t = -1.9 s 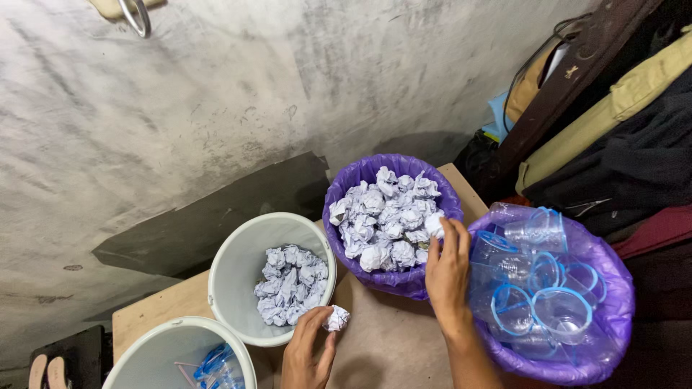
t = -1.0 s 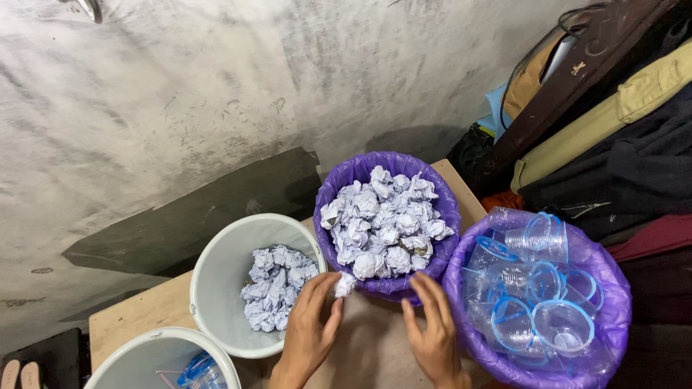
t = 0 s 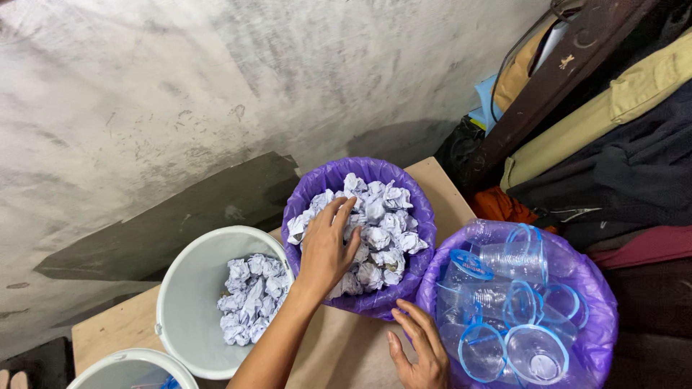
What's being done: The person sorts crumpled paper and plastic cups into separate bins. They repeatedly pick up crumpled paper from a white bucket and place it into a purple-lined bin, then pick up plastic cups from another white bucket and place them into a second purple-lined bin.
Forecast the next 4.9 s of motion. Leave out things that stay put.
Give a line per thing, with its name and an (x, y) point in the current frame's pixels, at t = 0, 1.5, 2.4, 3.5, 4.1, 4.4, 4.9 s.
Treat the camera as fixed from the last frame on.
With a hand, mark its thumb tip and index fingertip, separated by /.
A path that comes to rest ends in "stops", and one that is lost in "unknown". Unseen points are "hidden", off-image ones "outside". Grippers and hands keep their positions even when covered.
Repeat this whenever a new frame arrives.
clear plastic cup with blue rim: hidden hidden hidden hidden (185, 379) outside outside
left hand: (359, 230)/(352, 198) outside outside outside outside outside outside
right hand: (391, 334)/(397, 310) outside/(326, 383) outside (201, 355)/(199, 348) (186, 363)/(188, 361) outside outside

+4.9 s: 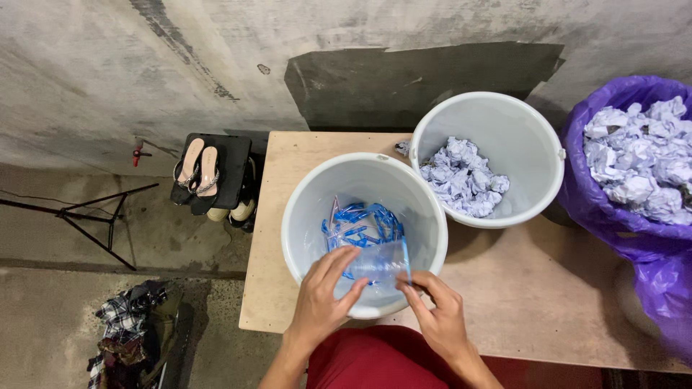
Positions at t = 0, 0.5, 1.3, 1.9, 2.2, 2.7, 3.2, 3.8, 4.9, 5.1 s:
clear plastic cup with blue rim: (379, 263) (442, 291) (505, 310) (635, 329) outside outside outside outside outside outside
left hand: (365, 283)/(355, 251) (418, 313)/(419, 283) (485, 328)/(490, 297) (619, 349)/(626, 316) outside outside outside outside outside outside
right hand: (407, 288)/(404, 276) (464, 321)/(472, 313) (525, 344)/(536, 332) (659, 370)/(679, 357) outside outside outside outside outside outside

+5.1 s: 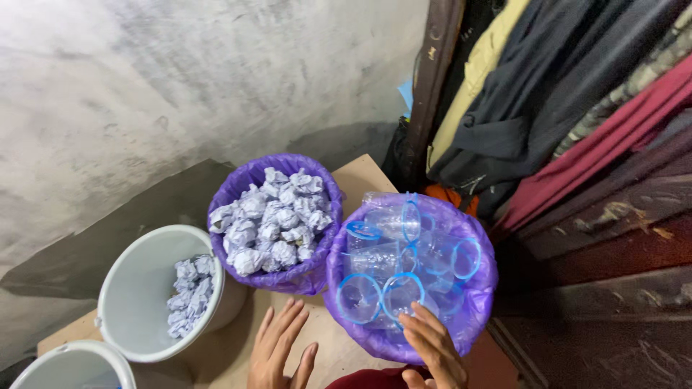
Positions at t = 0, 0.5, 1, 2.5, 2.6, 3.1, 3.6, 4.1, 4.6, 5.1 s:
crumpled white paper wad: hidden hidden hidden hidden hidden hidden (198, 307) (184, 278) (201, 295) (228, 301)
left hand: (314, 342)/(304, 311) (279, 366)/(264, 338) outside/(228, 369) (142, 375)/(129, 352) (143, 366)/(130, 344) (139, 349)/(127, 328) (139, 344)/(129, 325) (138, 323)/(131, 305) (218, 295)/(224, 284) (239, 297)/(245, 285)
right hand: (408, 368)/(410, 328) (358, 377)/(360, 344) (320, 388)/(318, 357) (186, 334)/(183, 311) (185, 324)/(180, 302) (218, 303)/(210, 295) (207, 310)/(198, 302) (194, 289)/(182, 272) (202, 306)/(206, 291) (226, 313)/(232, 298)

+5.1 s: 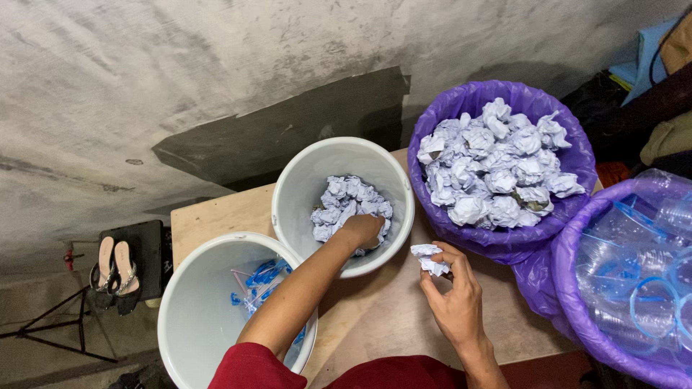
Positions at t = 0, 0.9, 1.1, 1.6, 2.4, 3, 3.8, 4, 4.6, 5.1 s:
crumpled white paper wad: (430, 259) (423, 263) (423, 282) (427, 323) (487, 299) (503, 180) (506, 165) (506, 165) hidden hidden
small crumpled white paper ball: hidden (357, 216) (339, 240) (326, 321) (374, 304) (382, 296) (403, 260) (420, 209) (455, 123) (451, 118)
left hand: (372, 239)/(376, 228) (364, 228)/(364, 207) (340, 253)/(339, 228) (324, 338)/(318, 313) (370, 321)/(366, 296) (379, 311)/(376, 285) (401, 274)/(397, 248) (421, 222)/(418, 197) (461, 128)/(457, 102) (453, 141)/(447, 119)
right hand: (424, 271)/(436, 257) (418, 278)/(432, 264) (416, 297)/(429, 282) (424, 337)/(432, 323) (488, 319)/(495, 301) (490, 191)/(508, 165) (503, 244)/(522, 220) (495, 282)/(513, 264) (482, 278)/(496, 266) (490, 263)/(503, 249)

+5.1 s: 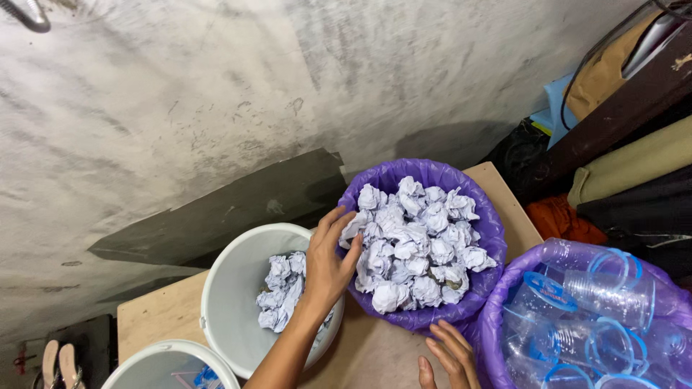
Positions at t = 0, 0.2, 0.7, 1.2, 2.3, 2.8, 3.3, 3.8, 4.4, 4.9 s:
crumpled white paper ball: hidden hidden hidden hidden hidden hidden (294, 252) (273, 268) (328, 369) (337, 383)
left hand: (361, 237)/(353, 215) (335, 287)/(326, 261) outside outside outside outside/(230, 388) outside/(236, 386) outside/(232, 383) (269, 317)/(270, 296) (287, 296)/(288, 284)
right hand: (423, 353)/(431, 340) (413, 370)/(432, 351) outside outside (284, 345)/(281, 322) (292, 271)/(293, 251) (298, 260)/(297, 247) (279, 276)/(275, 256) (334, 385)/(335, 362) outside/(343, 377)

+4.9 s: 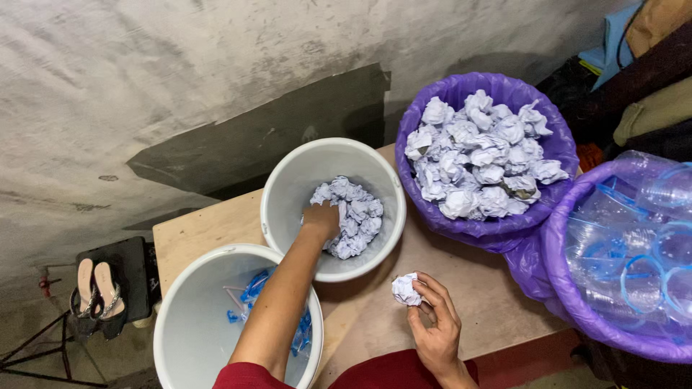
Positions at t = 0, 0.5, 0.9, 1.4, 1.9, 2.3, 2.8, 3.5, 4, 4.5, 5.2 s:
crumpled white paper ball: (407, 289) (412, 289) (410, 289) (409, 296) (423, 311) (447, 320) (490, 306) (554, 179) (562, 146) (553, 155) (553, 155)
oblong crumpled white paper wad: hidden hidden hidden (343, 209) (343, 318) (366, 332) (389, 319) (406, 273) (404, 259) (414, 258) (415, 287)
left hand: (333, 225)/(332, 214) (336, 225)/(332, 216) (342, 229)/(338, 214) (344, 231)/(332, 209) (343, 345)/(328, 312) (365, 358)/(355, 325) (388, 345)/(376, 312) (402, 296)/(393, 267) (401, 283)/(391, 254) (410, 283)/(396, 250) (415, 312)/(400, 277)
right hand: (411, 307)/(414, 282) (417, 308)/(421, 284) (417, 308)/(420, 284) (416, 313)/(418, 289) (430, 332)/(433, 308) (451, 342)/(458, 317) (495, 329)/(508, 303) (551, 194)/(577, 169) (556, 154)/(582, 132) (486, 253)/(495, 231) (434, 321)/(441, 298)

